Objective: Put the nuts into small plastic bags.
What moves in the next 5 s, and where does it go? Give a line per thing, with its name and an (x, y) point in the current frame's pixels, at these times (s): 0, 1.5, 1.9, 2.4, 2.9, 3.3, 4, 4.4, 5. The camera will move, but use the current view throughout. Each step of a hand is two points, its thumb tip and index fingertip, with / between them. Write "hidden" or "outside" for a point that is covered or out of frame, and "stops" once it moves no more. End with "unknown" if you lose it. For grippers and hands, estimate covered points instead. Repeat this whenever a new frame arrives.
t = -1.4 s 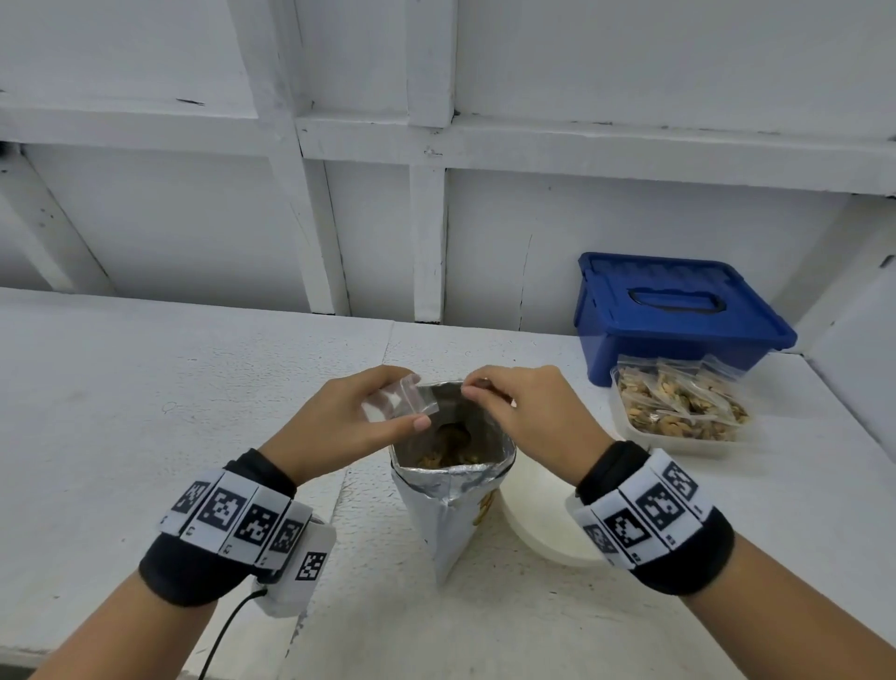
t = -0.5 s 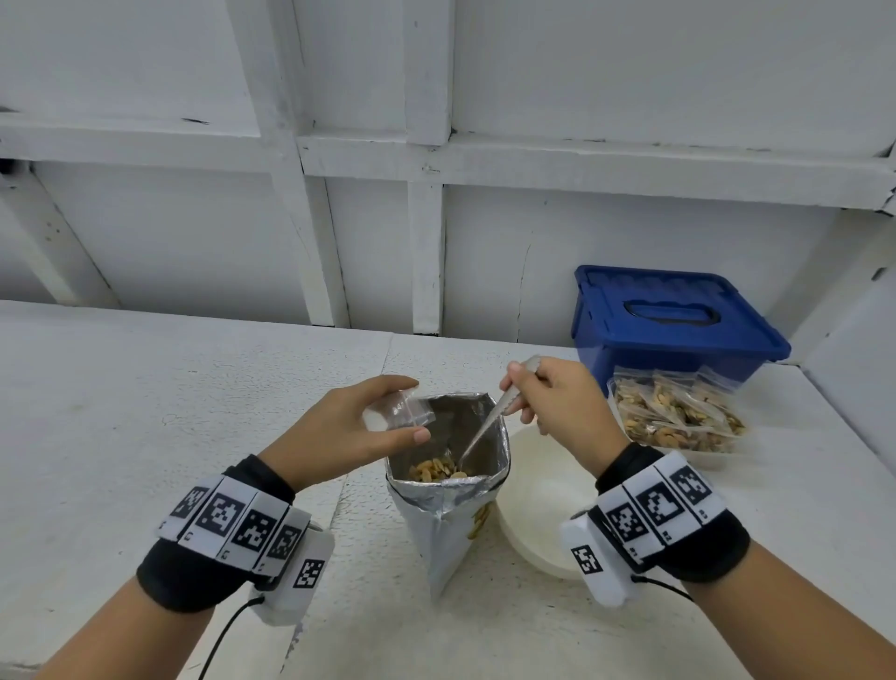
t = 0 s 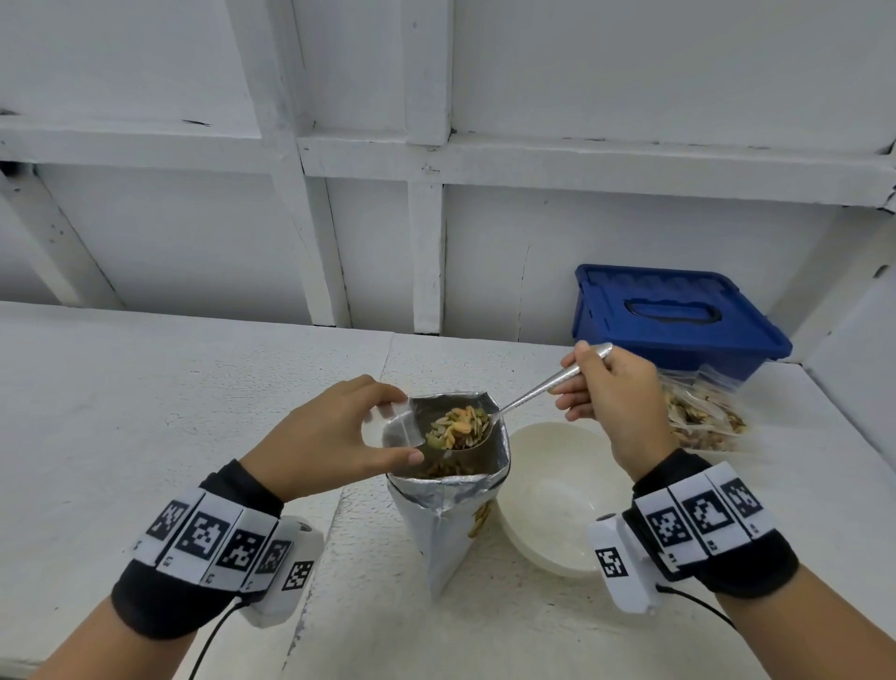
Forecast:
metal spoon: (518, 401) (462, 433) (470, 432) (498, 426) (530, 380) (489, 373) (477, 416) (457, 448) (487, 431)
small clear zip bag: (398, 426) (400, 413) (398, 413) (398, 413) (406, 422) (413, 419) (374, 414) (388, 417) (390, 419)
left hand: (422, 459)/(419, 394) (434, 425)/(420, 381) (433, 426)/(423, 385) (439, 436)/(426, 377) (438, 457)/(429, 388) (451, 446)/(443, 380) (423, 407)/(406, 376) (428, 415)/(412, 385) (436, 426)/(419, 382)
right hand: (580, 341)/(561, 361) (457, 407)/(448, 407) (464, 395)/(460, 417) (545, 359)/(530, 382) (597, 322)/(575, 342) (543, 312)/(524, 334) (489, 368)/(480, 373) (443, 418)/(439, 424) (529, 358)/(514, 383)

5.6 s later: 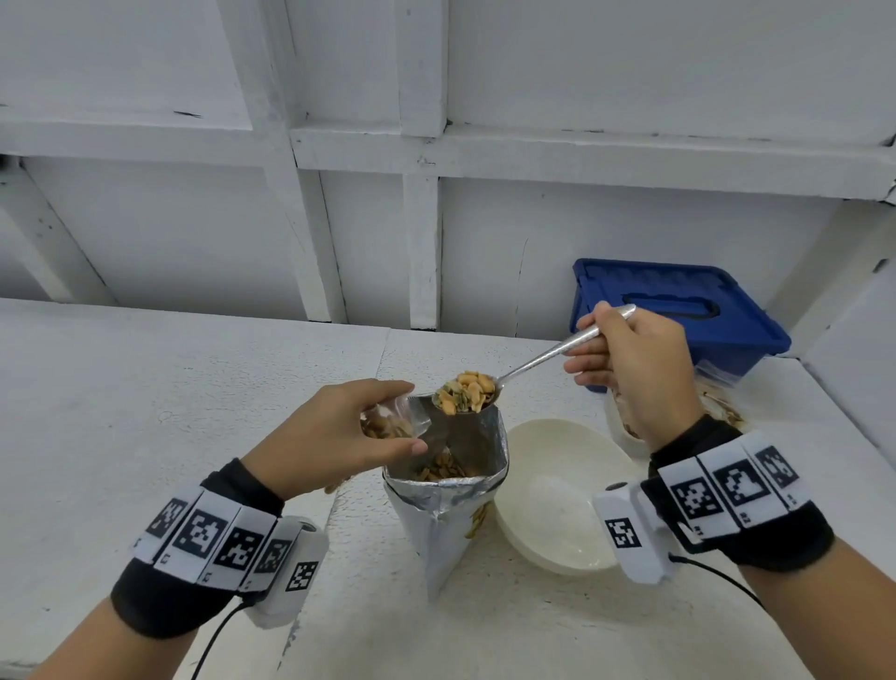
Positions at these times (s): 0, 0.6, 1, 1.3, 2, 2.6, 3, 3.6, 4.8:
metal spoon: (532, 363) (477, 320) (495, 400) hidden hidden (473, 427) (473, 427) (473, 427) hidden
small clear zip bag: (392, 422) (387, 409) (366, 401) (401, 373) (463, 373) (707, 340) (679, 389) (682, 382) (682, 382)
left hand: (430, 447)/(424, 376) (421, 418)/(410, 369) (402, 379)/(385, 342) (421, 340)/(401, 321) (443, 339)/(451, 340) (356, 409)/(355, 407) (370, 449)/(362, 420) (359, 451)/(358, 416) (498, 397)/(480, 305)
right hand: (602, 304)/(577, 324) (529, 243)/(512, 268) (525, 333)/(521, 342) (463, 392)/(467, 395) (478, 362)/(469, 353) (731, 329)/(718, 328) (691, 387)/(688, 381) (535, 509)/(540, 464) (492, 378)/(483, 362)

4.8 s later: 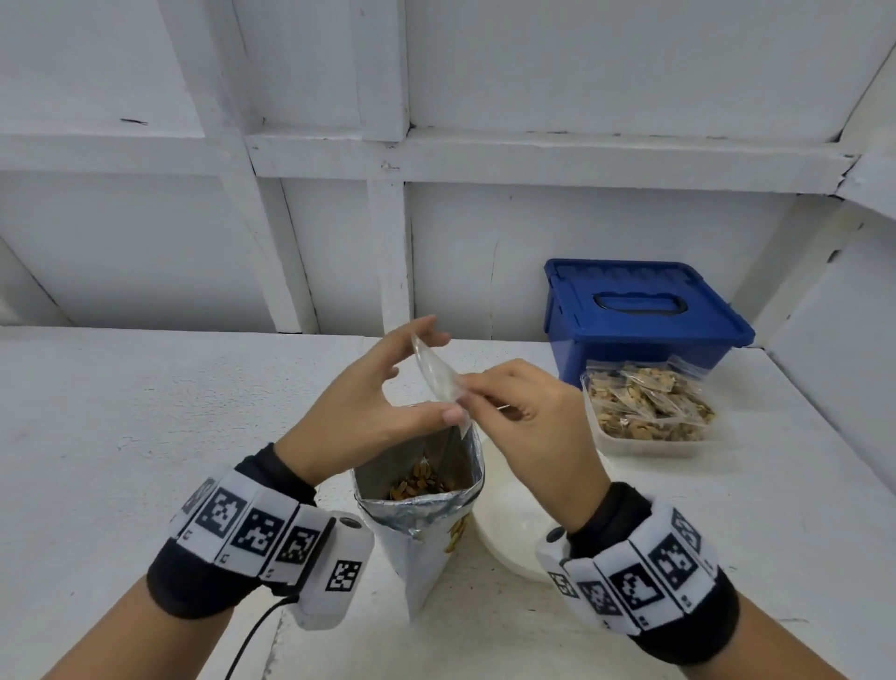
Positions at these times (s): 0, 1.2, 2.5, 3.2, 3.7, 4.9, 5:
metal spoon: hidden hidden (436, 454) (467, 445) (506, 398) (450, 423) (438, 444)
small clear zip bag: (440, 376) (405, 433) (365, 429) (361, 439) (371, 456) (355, 431) (360, 433)
left hand: (466, 413)/(446, 316) (444, 471)/(425, 412) (405, 439)/(388, 426) (400, 471)/(391, 401) (399, 502)/(396, 422) (406, 443)/(375, 394) (413, 452)/(383, 397)
right hand: (461, 391)/(452, 373) (448, 423)/(420, 410) (426, 428)/(435, 438) (513, 376)/(497, 398) (569, 342)/(546, 359) (462, 386)/(453, 387) (438, 418)/(427, 417)

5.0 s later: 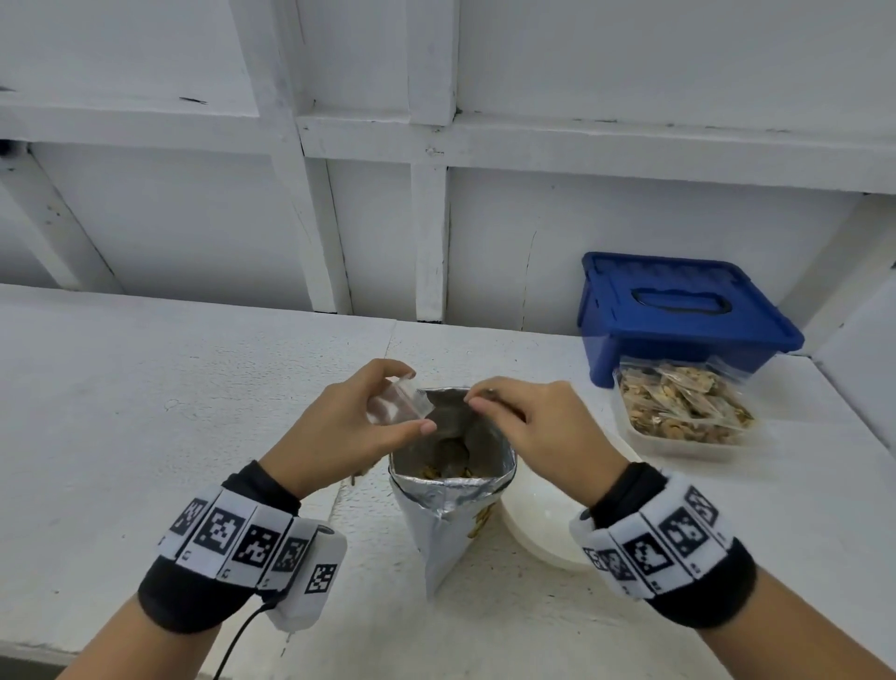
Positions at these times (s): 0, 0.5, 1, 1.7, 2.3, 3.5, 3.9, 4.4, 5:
metal spoon: (469, 425) (469, 444) (501, 425) (527, 376) (487, 338) (474, 433) (509, 421) (533, 385) (501, 358)
small clear zip bag: (398, 405) (402, 409) (395, 409) (418, 418) (414, 407) (392, 411) (394, 409) (394, 418) (414, 409)
left hand: (449, 427)/(420, 374) (442, 428)/(423, 376) (446, 427)/(421, 370) (452, 453)/(447, 375) (457, 425)/(432, 370) (438, 414)/(421, 378) (429, 428)/(419, 376) (431, 444)/(420, 375) (456, 446)/(444, 374)
right hand: (474, 398)/(461, 396) (468, 410)/(464, 427) (556, 358)/(537, 379) (598, 319)/(573, 335) (531, 271)/(512, 286) (482, 382)/(472, 410) (563, 349)/(542, 375) (604, 325)/(579, 346) (563, 290)/(539, 314)

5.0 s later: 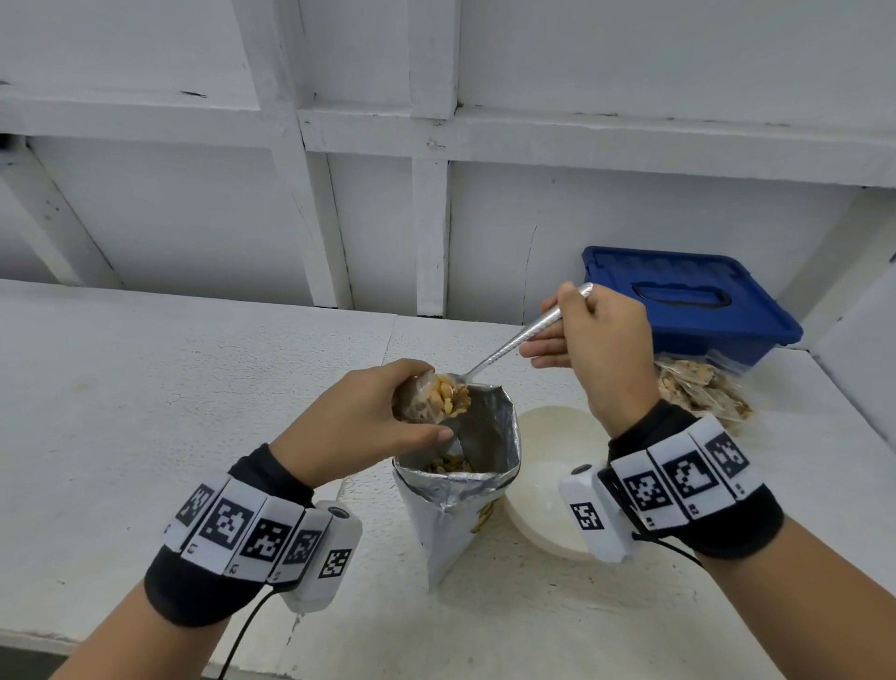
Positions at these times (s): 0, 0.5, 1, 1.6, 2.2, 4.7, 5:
metal spoon: (504, 349) (496, 313) (528, 341) (501, 406) stops
small clear zip bag: (419, 400) (407, 388) (377, 394) (425, 344) (477, 353) hidden hidden
left hand: (461, 435)/(447, 366) (446, 398)/(432, 356) (419, 381)/(409, 345) (466, 317)/(427, 293) (463, 320)/(472, 322) (378, 421)/(375, 412) (413, 353)/(411, 338)
right hand: (565, 282)/(542, 305) (569, 231)/(543, 256) (585, 276)/(567, 288) (454, 386)/(462, 367) (498, 344)/(495, 321) (566, 466)/(565, 472) (582, 374)/(592, 382)

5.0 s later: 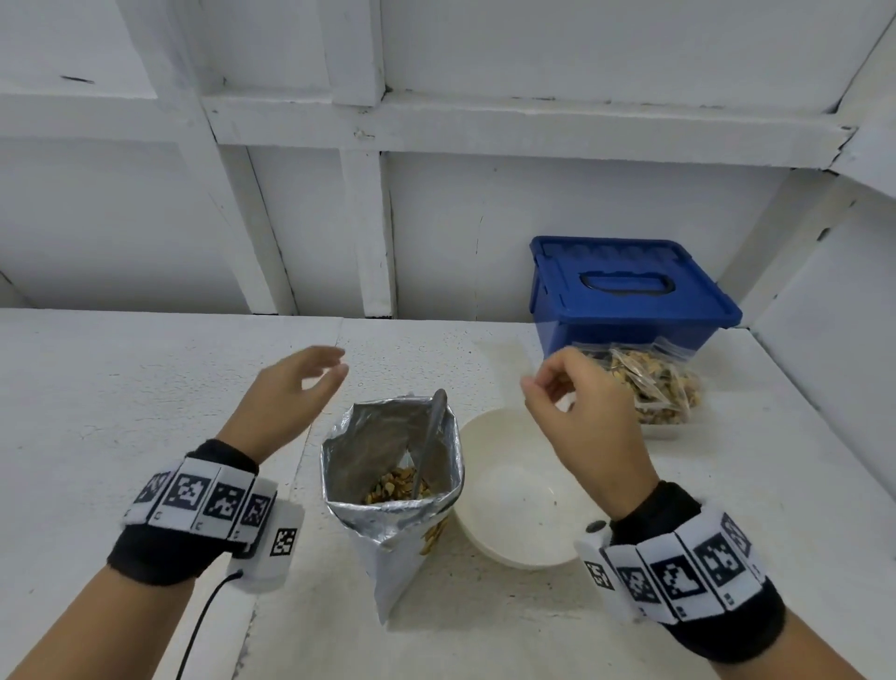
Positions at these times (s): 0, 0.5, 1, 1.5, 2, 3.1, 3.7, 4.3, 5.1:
metal spoon: (427, 442) (427, 442) (427, 442) (427, 442) (427, 442) (402, 472) (442, 458) (478, 402) (401, 377)
small clear zip bag: hidden (401, 339) (393, 382) (386, 417) (337, 429) (344, 424) (327, 424) (352, 447) (343, 429)
left hand: (348, 367)/(348, 350) (440, 369)/(417, 294) (430, 424)/(416, 335) (426, 461)/(420, 380) (368, 444)/(373, 412) (382, 441)/(376, 396) (363, 446)/(363, 388) (384, 494)/(385, 408) (388, 450)/(370, 391)
right hand: (525, 382)/(535, 390) (417, 379)/(418, 375) (430, 370)/(411, 363) (416, 417)/(373, 404) (429, 411)/(427, 381) (410, 420)/(412, 443) (503, 365)/(496, 393) (558, 324)/(539, 351) (486, 250)/(470, 268)

